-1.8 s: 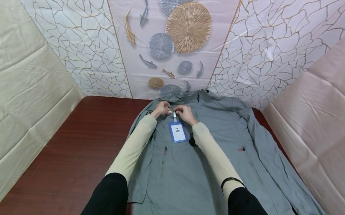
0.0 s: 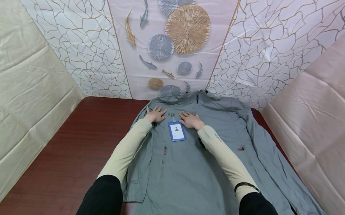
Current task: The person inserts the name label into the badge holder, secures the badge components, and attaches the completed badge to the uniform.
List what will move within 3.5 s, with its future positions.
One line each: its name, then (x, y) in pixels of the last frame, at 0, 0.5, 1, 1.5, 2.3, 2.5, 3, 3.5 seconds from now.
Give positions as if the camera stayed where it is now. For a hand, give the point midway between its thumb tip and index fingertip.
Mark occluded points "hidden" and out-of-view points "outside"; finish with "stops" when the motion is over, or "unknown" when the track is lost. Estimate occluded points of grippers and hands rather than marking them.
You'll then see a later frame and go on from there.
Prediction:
left hand: (170, 113) (175, 115) (174, 117) (175, 117) (176, 127) (177, 136) (177, 141) (173, 143)
right hand: (183, 117) (181, 115) (181, 116) (181, 117) (182, 127) (183, 133) (181, 140) (180, 142)

